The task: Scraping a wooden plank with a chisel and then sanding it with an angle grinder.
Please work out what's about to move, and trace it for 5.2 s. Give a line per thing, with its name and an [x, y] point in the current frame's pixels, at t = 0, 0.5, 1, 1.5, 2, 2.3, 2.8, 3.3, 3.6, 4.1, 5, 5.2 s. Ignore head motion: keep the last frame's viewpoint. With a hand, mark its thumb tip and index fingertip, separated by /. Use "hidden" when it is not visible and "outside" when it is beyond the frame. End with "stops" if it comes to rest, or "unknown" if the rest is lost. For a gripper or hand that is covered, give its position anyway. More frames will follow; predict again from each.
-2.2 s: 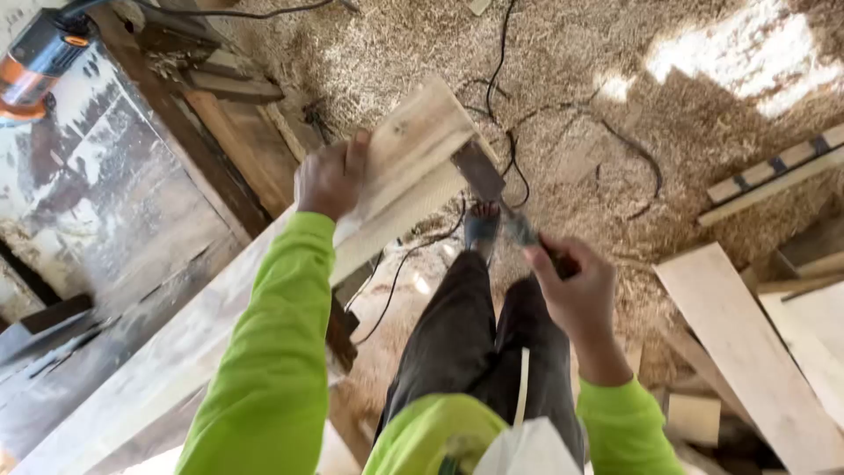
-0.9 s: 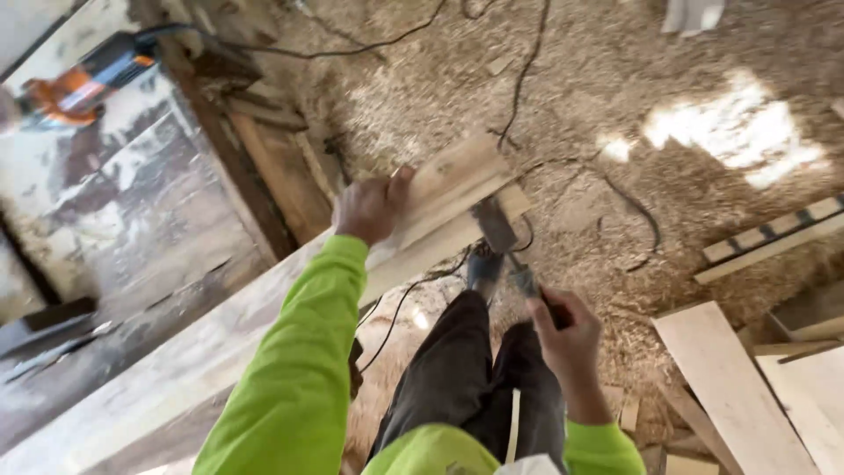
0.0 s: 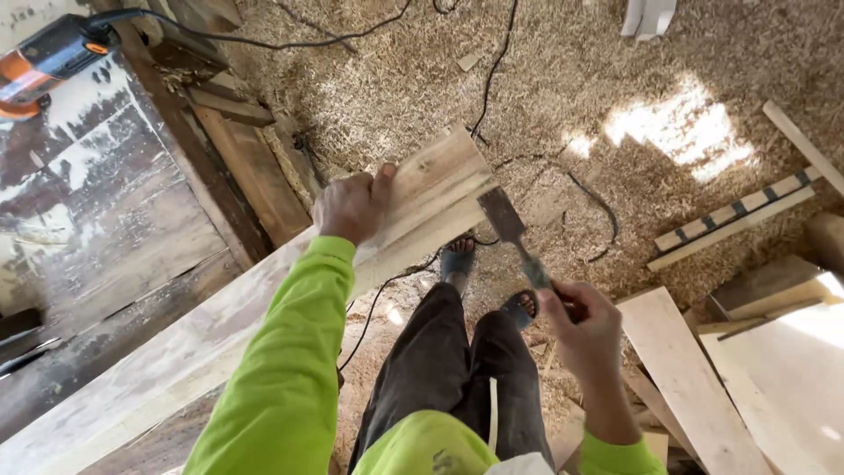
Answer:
wide metal chisel with dark handle: [527, 260] [524, 270] [504, 269] [502, 262] [532, 231] [560, 251] [581, 199] [589, 87] [537, 79] [507, 84] [428, 215] [379, 293]
left hand: [388, 165]/[373, 209] [377, 175]/[365, 202] [381, 173]/[368, 210] [377, 172]/[366, 207] [382, 171]/[370, 207] [392, 172]/[381, 203] [384, 166]/[372, 170] [372, 192]/[325, 193] [380, 192]/[339, 202] [366, 218]/[341, 211] [514, 361]/[525, 370] [409, 391]/[429, 416]
right hand: [546, 291]/[551, 284] [538, 296]/[536, 295] [534, 290]/[515, 286] [538, 283]/[529, 285] [547, 254]/[550, 258] [580, 291]/[582, 288] [614, 220]/[626, 210] [625, 67]/[628, 63] [562, 53]/[567, 48] [529, 56]/[542, 42] [439, 206]/[424, 200] [385, 287]/[372, 283]

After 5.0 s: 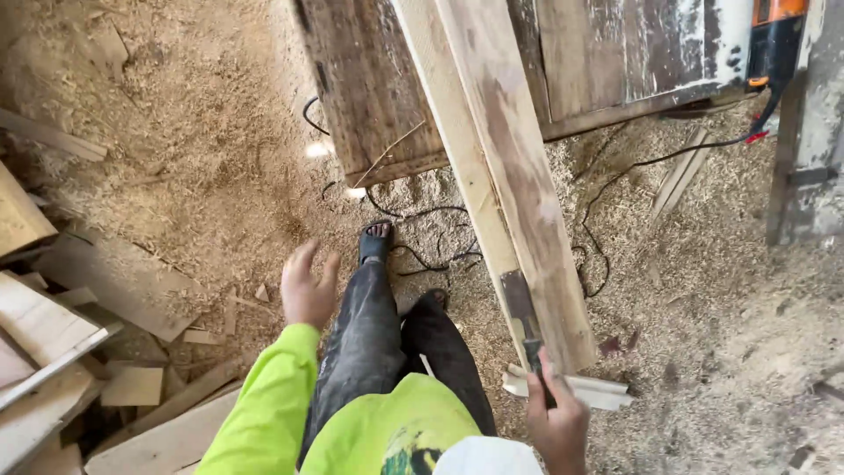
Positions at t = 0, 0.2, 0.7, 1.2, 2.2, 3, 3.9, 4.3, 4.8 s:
wide metal chisel with dark handle: [530, 340] [515, 241] [504, 212] [486, 171] [442, 83] [434, 27] outside outside outside
left hand: [337, 257]/[314, 241] [363, 105]/[307, 86] [311, 24]/[313, 45] [320, 31]/[327, 49] [323, 67]/[327, 78] [336, 70]/[328, 72] [342, 73]/[329, 75] [348, 77]/[334, 78] [352, 82]/[339, 78]
right hand: [534, 378]/[544, 353] [519, 275]/[530, 248] [512, 239]/[515, 216] [492, 214]/[506, 184] [446, 124]/[466, 82] [439, 63]/[461, 37] outside outside outside

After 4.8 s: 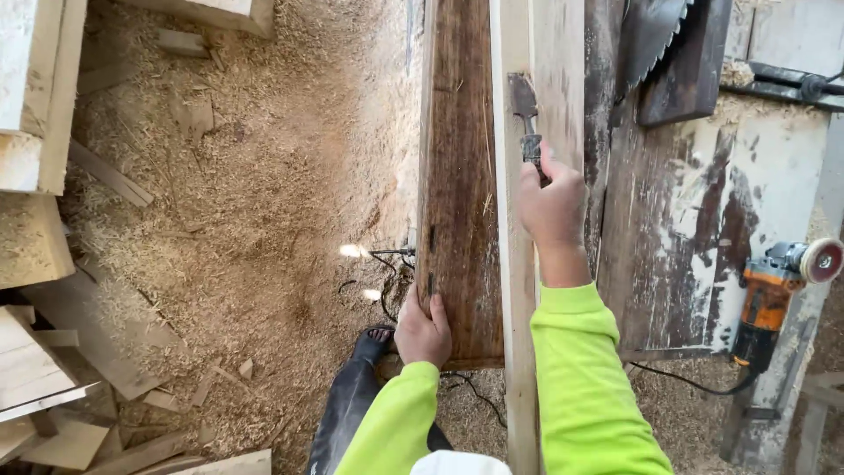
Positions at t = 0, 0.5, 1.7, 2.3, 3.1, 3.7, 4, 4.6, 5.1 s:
wide metal chisel with dark handle: [530, 136] [547, 92] outside [506, 230] [540, 23] [516, 170] [521, 203] [533, 243] [534, 173]
left hand: [436, 300]/[416, 284] [441, 296]/[418, 280] outside [213, 437]/[219, 449] [186, 346]/[199, 363] [222, 293]/[225, 321] [227, 309]/[226, 335] [267, 305]/[268, 318] [266, 308]/[262, 331]
right hand: [527, 176]/[526, 177] [550, 120]/[565, 101] outside [502, 262]/[515, 238] [538, 50]/[557, 31] [508, 199]/[526, 182] [514, 235]/[531, 216] [534, 267]/[544, 247] [531, 195]/[544, 179]

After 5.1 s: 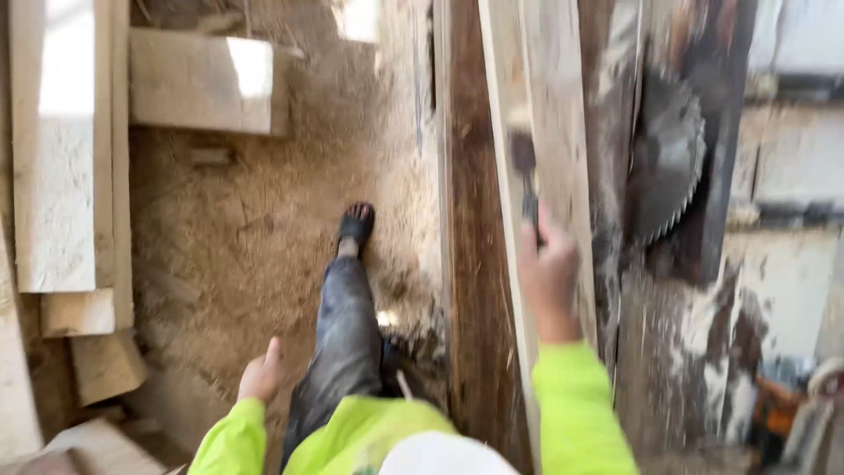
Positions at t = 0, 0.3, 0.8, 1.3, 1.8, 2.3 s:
wide metal chisel with dark handle: [529, 195] [514, 177] [488, 45] [490, 25] outside [503, 253]
left hand: [275, 350]/[277, 371] [256, 329]/[257, 346] [246, 284]/[252, 305] [245, 252]/[256, 276] [219, 238]/[235, 258] [242, 249]/[249, 272]
right hand: [527, 223]/[543, 200] [512, 208]/[530, 181] [484, 79]/[505, 58] [484, 59]/[503, 37] outside [498, 284]/[521, 265]

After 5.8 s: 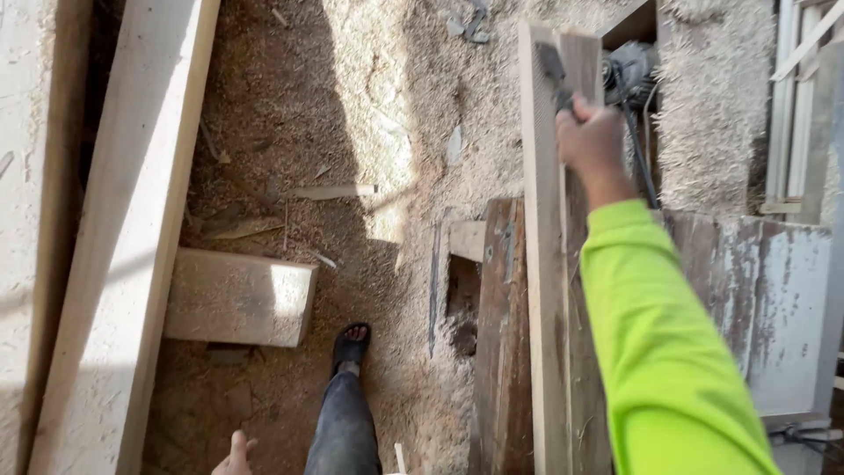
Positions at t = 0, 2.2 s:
wide metal chisel with dark handle: [561, 92] [555, 229]
right hand: [557, 121]/[569, 105] [552, 256]/[565, 239]

